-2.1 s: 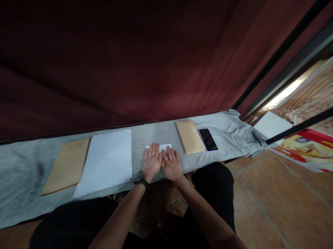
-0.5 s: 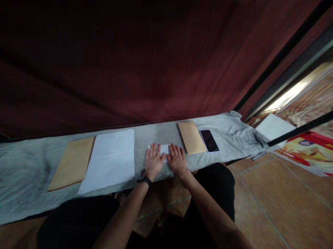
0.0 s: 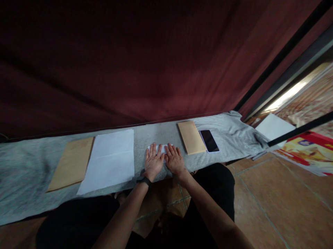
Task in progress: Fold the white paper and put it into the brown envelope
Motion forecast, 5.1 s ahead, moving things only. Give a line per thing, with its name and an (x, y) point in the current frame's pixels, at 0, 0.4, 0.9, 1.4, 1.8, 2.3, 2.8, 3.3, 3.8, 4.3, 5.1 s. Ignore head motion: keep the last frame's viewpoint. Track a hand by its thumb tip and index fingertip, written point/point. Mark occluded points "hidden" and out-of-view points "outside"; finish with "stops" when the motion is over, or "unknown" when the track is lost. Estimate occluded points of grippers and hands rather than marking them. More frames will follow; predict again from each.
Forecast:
left hand: (163, 155)/(161, 146) (162, 154)/(155, 146) (159, 155)/(151, 148) (160, 155)/(151, 147) (158, 156)/(149, 148) (154, 159)/(149, 151) (152, 158)/(148, 149) (153, 154)/(152, 159) (152, 158)/(152, 161) (157, 157)/(155, 152) (161, 158)/(162, 148)
right hand: (166, 156)/(165, 147) (166, 155)/(168, 146) (166, 158)/(168, 148) (164, 160)/(169, 149) (166, 160)/(170, 149) (164, 164)/(167, 152) (166, 161)/(165, 153) (171, 145)/(169, 142) (163, 159)/(162, 150) stops

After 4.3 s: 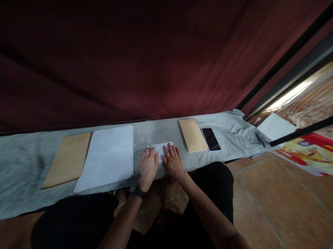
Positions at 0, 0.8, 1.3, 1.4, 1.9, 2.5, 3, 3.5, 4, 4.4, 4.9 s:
left hand: (157, 154)/(155, 150) (161, 156)/(162, 146) (159, 156)/(152, 146) (157, 156)/(150, 147) (154, 157)/(148, 148) (163, 155)/(160, 146) unknown
right hand: (163, 157)/(164, 148) (164, 155)/(164, 146) (166, 154)/(169, 144) (167, 154)/(170, 144) (163, 157)/(165, 147) (167, 156)/(169, 146) (167, 156)/(170, 146) (166, 156)/(166, 147) (169, 153)/(169, 144) (170, 154)/(169, 145) (173, 152)/(173, 144)

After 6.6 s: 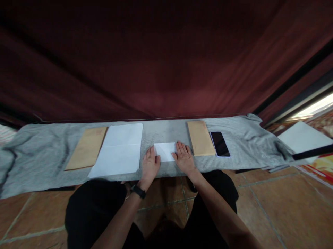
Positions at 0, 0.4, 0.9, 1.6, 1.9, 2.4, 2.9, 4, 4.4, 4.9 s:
left hand: (158, 156)/(154, 147) (158, 154)/(155, 146) (150, 147)/(153, 151) (159, 157)/(158, 164) (165, 156)/(163, 153) (171, 156)/(169, 145) (169, 156)/(169, 145) (161, 153)/(155, 144) (159, 155)/(155, 147) (159, 153)/(156, 144)
right hand: (173, 154)/(177, 144) (173, 154)/(176, 144) (179, 147)/(177, 146) (177, 147)/(178, 138) (178, 147)/(177, 139) (177, 148)/(176, 140) (169, 155)/(170, 145) (174, 153)/(179, 143) stops

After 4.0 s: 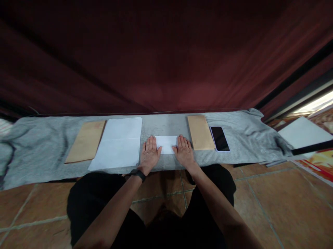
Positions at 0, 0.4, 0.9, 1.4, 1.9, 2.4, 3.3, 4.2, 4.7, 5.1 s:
small folded white paper: (167, 145) (167, 145) (167, 144) (171, 138) (168, 149) (169, 148) (166, 149) stops
left hand: (160, 148)/(154, 138) (158, 150)/(154, 142) (158, 147)/(155, 138) (156, 138)/(154, 136) (164, 145)/(163, 143) (160, 149)/(160, 146) (169, 155)/(164, 144) (164, 158)/(157, 145) unknown
right hand: (173, 147)/(179, 138) (174, 147)/(180, 137) (172, 148)/(175, 139) (178, 139)/(177, 141) (173, 144)/(174, 143) (177, 143)/(178, 143) (177, 149)/(177, 153) (172, 150)/(174, 139) (174, 149)/(178, 139) (176, 148)/(178, 139)

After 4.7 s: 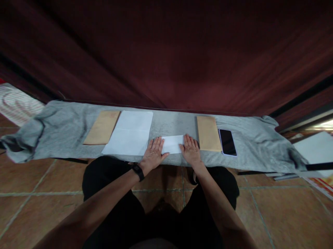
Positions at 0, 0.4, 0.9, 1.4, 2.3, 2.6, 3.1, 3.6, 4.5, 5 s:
small folded white paper: (172, 145) (172, 145) (172, 145) (173, 139) (166, 138) (166, 129) (170, 127) (172, 133) (174, 137) (174, 137)
right hand: (181, 145)/(185, 136) (182, 145)/(185, 137) (186, 143)/(184, 141) (187, 136)/(181, 136) (180, 142)/(177, 138) (175, 143)/(172, 135) (175, 135)/(175, 136) (181, 136)/(181, 136) (179, 136)/(180, 130) (176, 141)/(179, 133)

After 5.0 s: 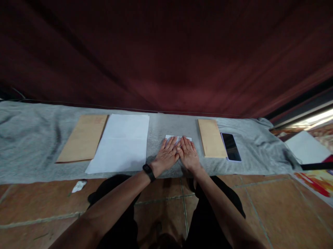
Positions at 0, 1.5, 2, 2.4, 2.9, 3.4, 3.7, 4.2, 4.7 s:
brown envelope: (84, 138) hidden hidden hidden (163, 127) (169, 128) (178, 128) (172, 140) (171, 140)
right hand: (179, 149)/(181, 139) (180, 149)/(184, 138) (181, 149)/(184, 138) (182, 141)/(179, 135) (185, 137)/(181, 136) (186, 135)/(185, 136) (194, 131)/(191, 131) (187, 138)/(184, 138) (186, 139)/(186, 135)

